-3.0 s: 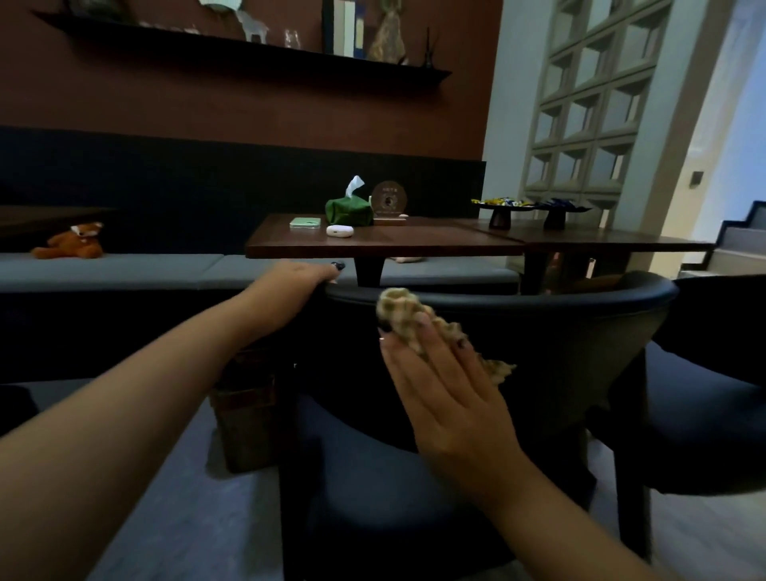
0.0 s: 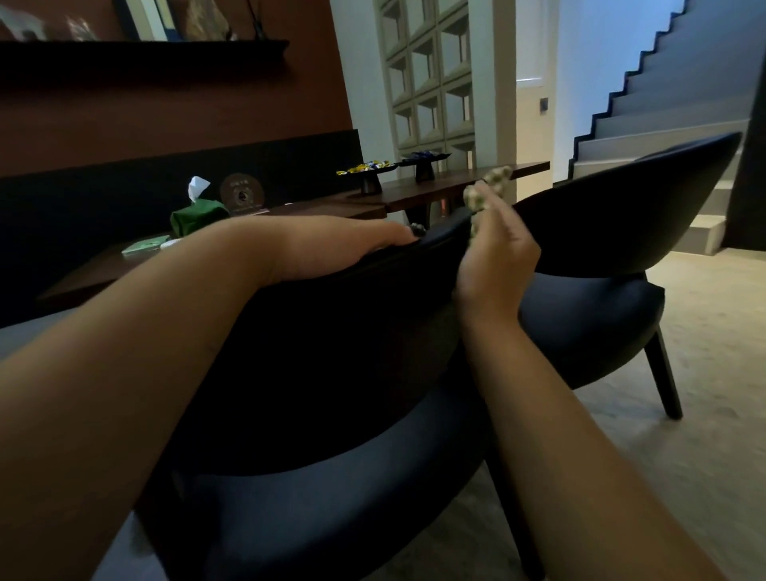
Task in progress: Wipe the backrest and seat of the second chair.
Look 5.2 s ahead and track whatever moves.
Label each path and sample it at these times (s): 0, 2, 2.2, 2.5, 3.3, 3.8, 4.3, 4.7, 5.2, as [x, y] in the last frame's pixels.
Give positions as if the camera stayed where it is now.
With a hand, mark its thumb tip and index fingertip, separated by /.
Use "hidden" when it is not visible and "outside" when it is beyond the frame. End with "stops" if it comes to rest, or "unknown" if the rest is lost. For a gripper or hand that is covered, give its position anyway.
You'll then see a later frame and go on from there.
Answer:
green checkered cloth: [488, 194] hidden [483, 260] [458, 258] [347, 252] [240, 427] [236, 453] [195, 425] [227, 426]

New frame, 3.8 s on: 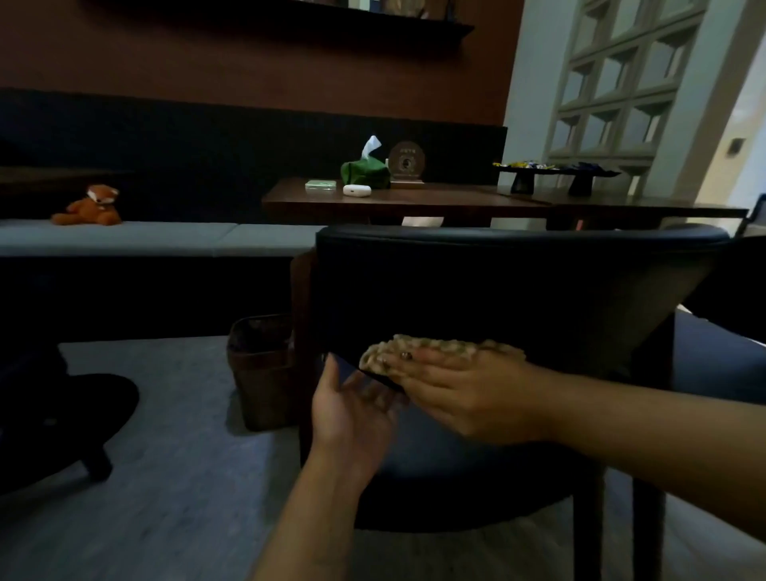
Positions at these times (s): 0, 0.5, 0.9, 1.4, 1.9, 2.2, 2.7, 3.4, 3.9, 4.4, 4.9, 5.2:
green checkered cloth: [431, 350] [413, 371] [398, 334] [426, 344] [469, 334] [508, 293] [538, 306] [600, 291] [705, 285] [641, 338] [615, 371] [571, 410]
left hand: [340, 353]/[384, 360] [316, 365]/[387, 362] [316, 364]/[389, 360] [365, 364]/[389, 357] [383, 361]/[399, 346] [413, 366]/[443, 351] [420, 368]/[439, 347] [467, 374]/[477, 359] [462, 376]/[481, 361] [466, 375]/[477, 360] [467, 378]/[475, 366] [479, 383]/[466, 377]
right hand: [427, 381]/[407, 359] [400, 398]/[389, 375] [394, 372]/[374, 345] [440, 385]/[409, 357] [478, 371]/[451, 342] [511, 337]/[489, 312] [534, 345]/[530, 314] [585, 327]/[606, 284] [717, 293]/[729, 260] [648, 329]/[624, 318] [621, 365]/[610, 347] [575, 399]/[565, 375]

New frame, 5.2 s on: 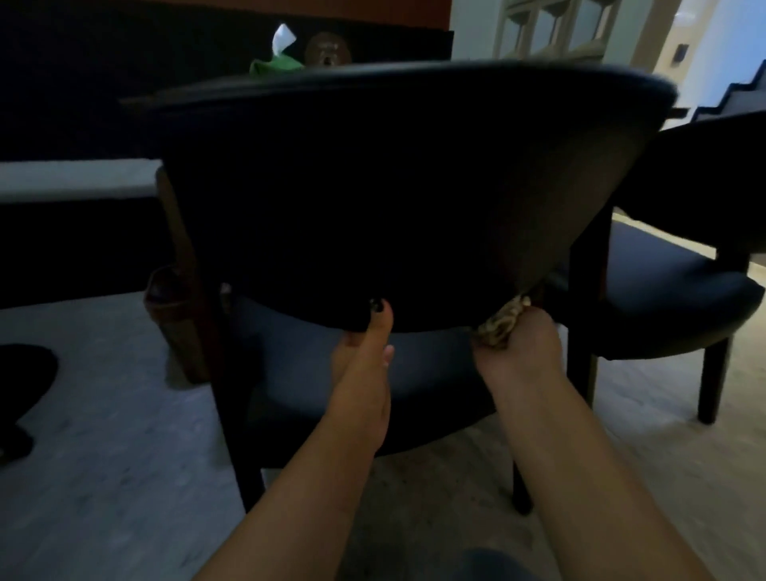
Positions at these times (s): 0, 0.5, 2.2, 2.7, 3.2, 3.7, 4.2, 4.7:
green checkered cloth: [503, 321] [268, 357] [495, 359] [488, 385] [480, 412] [332, 411] [356, 431] [391, 420]
left hand: [392, 299]/[388, 296] [200, 442]/[211, 428] [281, 419]/[304, 413] [283, 418]/[291, 422] [285, 417]/[298, 425] [209, 452]/[263, 453] [206, 443]/[264, 453] [305, 412]/[318, 426]
right hand: [507, 309]/[497, 285] [277, 379]/[275, 346] [517, 385]/[501, 355] unknown

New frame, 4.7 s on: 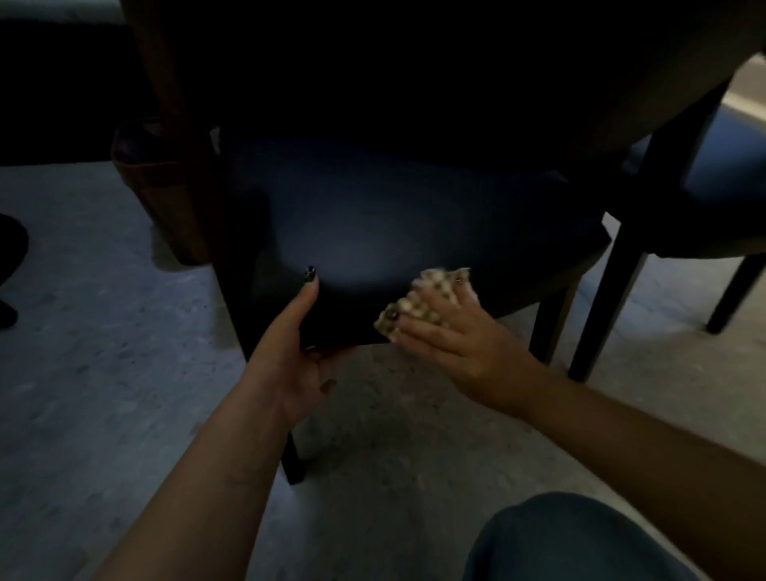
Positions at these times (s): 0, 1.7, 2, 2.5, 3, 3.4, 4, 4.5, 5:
green checkered cloth: [429, 300] [397, 332] hidden outside outside outside outside outside [623, 117]
left hand: [326, 283]/[338, 303] [342, 296]/[353, 313] [372, 189]/[378, 170] unknown
right hand: [424, 332]/[400, 313] [406, 291]/[382, 281] unknown

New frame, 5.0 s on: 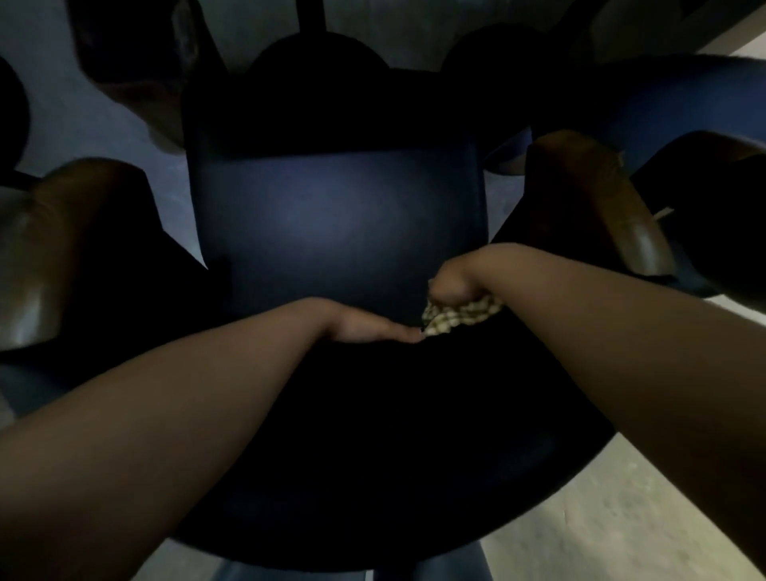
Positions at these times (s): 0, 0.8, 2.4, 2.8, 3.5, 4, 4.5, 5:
green checkered cloth: [457, 313] [456, 415] [493, 294] [489, 221] [456, 130] [398, 135] [228, 143] [188, 213]
left hand: [426, 338]/[414, 358] [439, 441]/[394, 431] [393, 286]/[377, 196] [394, 283]/[375, 195] [396, 275]/[370, 194] [348, 270]/[358, 203] [169, 187]/[182, 168] [106, 215]/[91, 207]
right hand: [431, 288]/[437, 296] [430, 375]/[440, 374] [492, 271]/[477, 284] [483, 200]/[466, 216] [469, 130]/[460, 147] [397, 124]/[406, 132] [229, 129]/[244, 144] [167, 266]/[183, 261]

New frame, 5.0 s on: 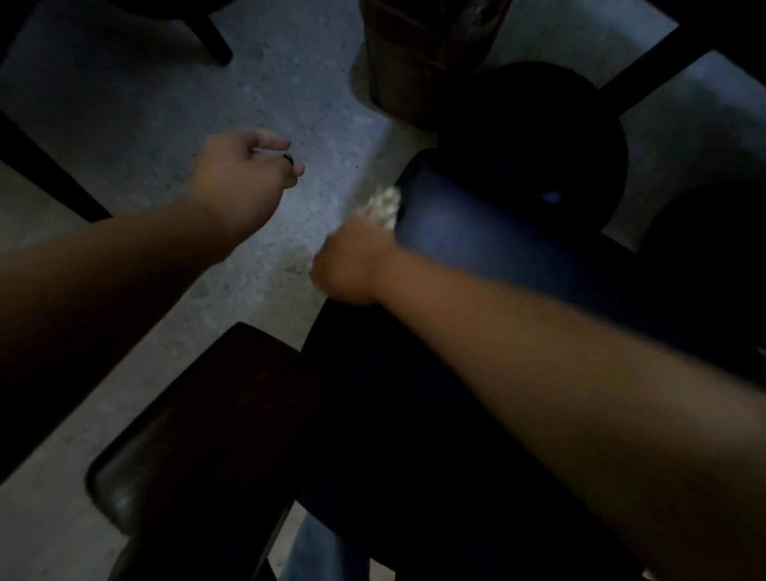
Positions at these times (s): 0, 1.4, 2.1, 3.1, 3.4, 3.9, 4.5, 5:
green checkered cloth: [379, 210] [557, 198] [687, 304] outside [559, 343] [524, 319] [496, 184] [436, 194]
left hand: [303, 163]/[292, 141] [523, 204]/[536, 173] [643, 314]/[651, 248] [716, 311]/[739, 284] [506, 355]/[504, 356] [529, 292]/[490, 265] [407, 165]/[412, 163] [397, 264]/[407, 208]
right hand: [315, 258]/[329, 255] [624, 149]/[540, 149] [714, 306]/[732, 290] outside [582, 396]/[595, 391] [540, 310]/[557, 312] [485, 214]/[502, 201] [426, 217]/[439, 171]

